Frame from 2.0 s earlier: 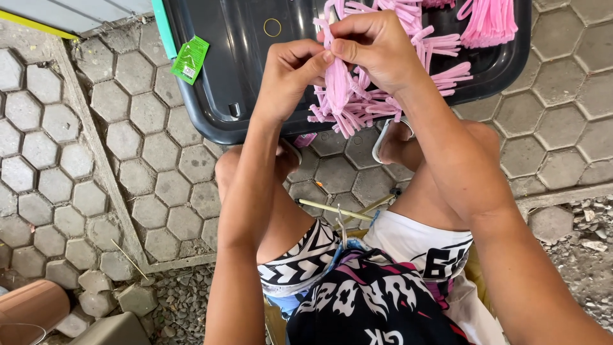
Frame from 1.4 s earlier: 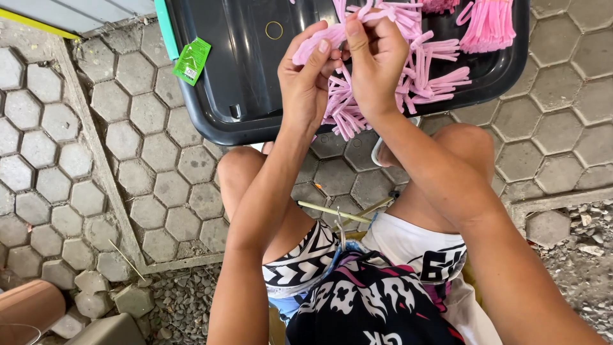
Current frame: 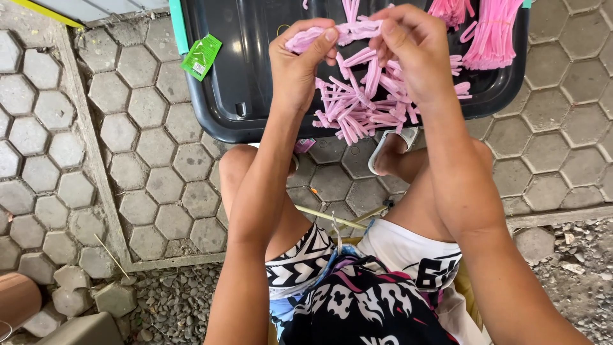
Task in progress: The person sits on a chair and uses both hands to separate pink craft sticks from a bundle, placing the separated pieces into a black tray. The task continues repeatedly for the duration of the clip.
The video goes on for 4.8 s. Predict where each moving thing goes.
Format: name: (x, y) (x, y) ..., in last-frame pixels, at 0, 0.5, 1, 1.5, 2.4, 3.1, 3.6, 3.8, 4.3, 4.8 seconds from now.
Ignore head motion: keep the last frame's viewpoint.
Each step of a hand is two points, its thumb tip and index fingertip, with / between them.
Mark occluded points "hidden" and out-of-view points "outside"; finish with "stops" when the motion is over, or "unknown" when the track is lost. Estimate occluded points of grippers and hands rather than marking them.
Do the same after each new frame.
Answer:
pink pipe-cleaner petal bundle: (328, 35) (328, 45) (330, 43) (319, 52) (324, 71) (320, 41) (323, 35) (321, 38) stops
left hand: (335, 34)/(333, 26) (339, 45)/(337, 41) (343, 47)/(339, 37) (331, 55)/(326, 48) (338, 71)/(332, 67) (330, 37)/(331, 37) (307, 22)/(320, 29) (307, 24)/(315, 37) (312, 28)/(316, 30) (306, 23)/(301, 40)
right hand: (381, 25)/(372, 21) (381, 33)/(384, 43) (334, 37)/(337, 38) (328, 63)/(329, 62) (335, 77)/(343, 52) (335, 57)/(339, 44) (336, 45)/(332, 46) (333, 44)/(327, 45) (331, 57)/(324, 52) (329, 54)/(324, 47)

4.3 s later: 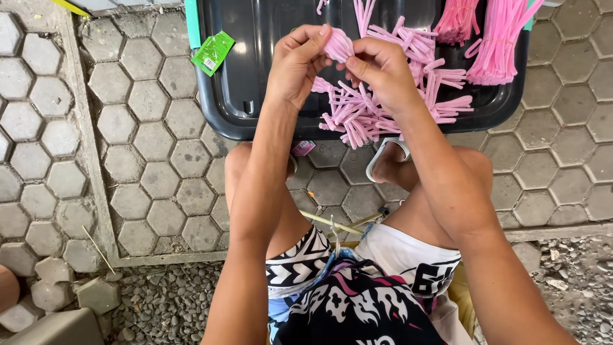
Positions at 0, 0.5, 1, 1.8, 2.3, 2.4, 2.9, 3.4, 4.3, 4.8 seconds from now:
pink pipe-cleaner petal bundle: (338, 45) (335, 43) (334, 37) (349, 35) (346, 30) (348, 30) (340, 46) (348, 80) hidden hidden
left hand: (328, 31)/(331, 34) (323, 27)/(317, 42) (321, 22)/(326, 34) (336, 24)/(343, 35) (322, 24)/(340, 30) (332, 29)/(344, 26) (341, 38)/(345, 45) (362, 66)/(357, 79) (310, 48)/(322, 29) (355, 48)/(356, 39)
right hand: (344, 61)/(337, 56) (343, 58)/(338, 51) (339, 60)/(339, 58) (363, 47)/(360, 35) (366, 47)/(361, 48) (367, 45)/(364, 47) (365, 49)/(361, 35) (358, 70)/(365, 65) (361, 76)/(358, 68) (359, 47)/(354, 47)

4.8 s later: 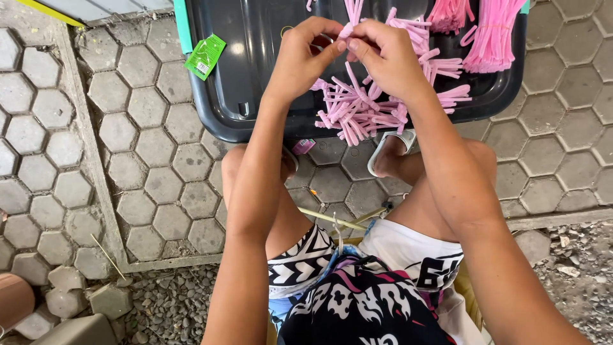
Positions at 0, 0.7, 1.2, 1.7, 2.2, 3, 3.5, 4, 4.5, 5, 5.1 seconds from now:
pink pipe-cleaner bundle with two twisted tails: (348, 34) (354, 56) (343, 42) (338, 11) (347, 26) (341, 23) (270, 15) (352, 31) (355, 30) (350, 29) (352, 27)
left hand: (345, 42)/(345, 33) (350, 47)/(340, 59) (331, 26)/(331, 33) (320, 25)/(320, 19) (337, 39)/(342, 36) (332, 33)/(336, 48) (272, 14)/(279, 15) (347, 49)/(347, 51) (339, 46)/(344, 46) (331, 39)/(341, 35) (332, 36)/(342, 29)
right hand: (348, 42)/(344, 42) (357, 35)/(355, 35) (442, 10)/(434, 18) (390, 22)/(384, 20) (350, 46)/(350, 45) (341, 61)/(347, 58) (323, 111)/(326, 119) (450, 12)/(465, 27) (416, 20)/(402, 14) (377, 40)/(382, 31) (372, 35)/(380, 41)

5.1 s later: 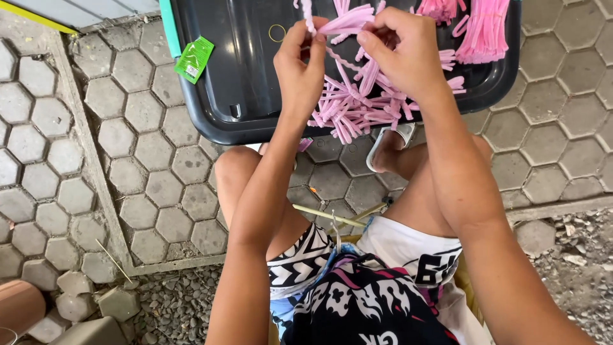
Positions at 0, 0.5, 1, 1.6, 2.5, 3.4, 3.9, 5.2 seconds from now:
pink pipe-cleaner bundle with two twisted tails: (338, 25) (349, 34) (343, 44) (340, 40) (331, 37) (333, 27) (292, 21) (324, 25)
left hand: (318, 35)/(328, 28) (336, 39)/(335, 37) (332, 43)/(328, 57) (330, 36)/(322, 55) (318, 35)/(303, 52) (321, 30)/(304, 50) (282, 12)/(281, 35) (312, 24)/(313, 46)
right hand: (359, 32)/(368, 38) (373, 26)/(388, 37) (366, 38)/(370, 42) (362, 49)/(363, 53) (361, 50)/(362, 49) (358, 35)/(362, 42) (323, 50)/(323, 62) (336, 49)/(345, 40)

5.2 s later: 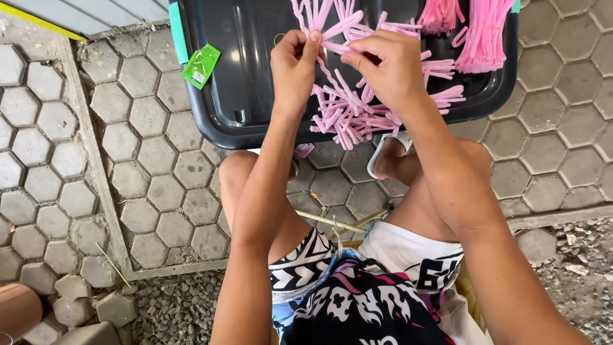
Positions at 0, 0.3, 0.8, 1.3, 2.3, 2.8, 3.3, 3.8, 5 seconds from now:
pink pipe-cleaner bundle with two twisted tails: (328, 34) (322, 33) (347, 40) (303, 17) (339, 42) (331, 55) (343, 47) (345, 59) (342, 73)
left hand: (316, 32)/(317, 53) (311, 31)/(310, 53) (338, 49)/(327, 68) (306, 30)/(306, 32) (313, 46)/(356, 27) (300, 40)/(342, 29) (340, 58)/(349, 33) (357, 84)/(364, 81) (359, 111)/(378, 99)
right hand: (339, 56)/(348, 48) (338, 53)/(349, 53) (368, 25)/(379, 37) (310, 73)/(313, 81) (334, 50)/(332, 62) (325, 69)/(325, 84) (349, 51)/(347, 54) (365, 31)/(365, 40) (343, 70)/(345, 59)

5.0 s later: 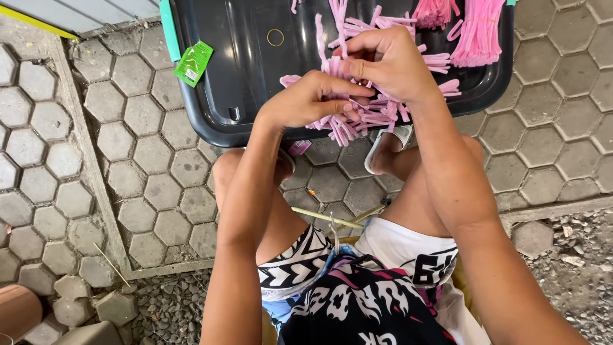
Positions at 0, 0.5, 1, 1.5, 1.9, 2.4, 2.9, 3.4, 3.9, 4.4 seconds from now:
pink pipe-cleaner bundle with two twisted tails: (335, 69) (337, 67) (326, 39) (323, 36) (324, 42) (316, 51) (315, 63) (311, 56) (316, 37) (300, 39)
left hand: (353, 107)/(372, 95) (356, 106)/(373, 102) (319, 47)/(344, 7) (328, 38)/(331, 10) (330, 37)/(336, 21) (335, 47)/(336, 32) (334, 66)/(337, 50) (296, 38)/(334, 43) (314, 45)/(338, 30) (322, 65)/(337, 53)
right hand: (336, 66)/(338, 55) (333, 66)/(338, 66) (364, 21)/(360, 16) (346, 31)/(347, 49) (337, 52)/(337, 43) (337, 59)/(343, 57) (335, 71)/(349, 81) (330, 70)/(330, 79) (332, 61)/(342, 81) (338, 53)/(335, 79)

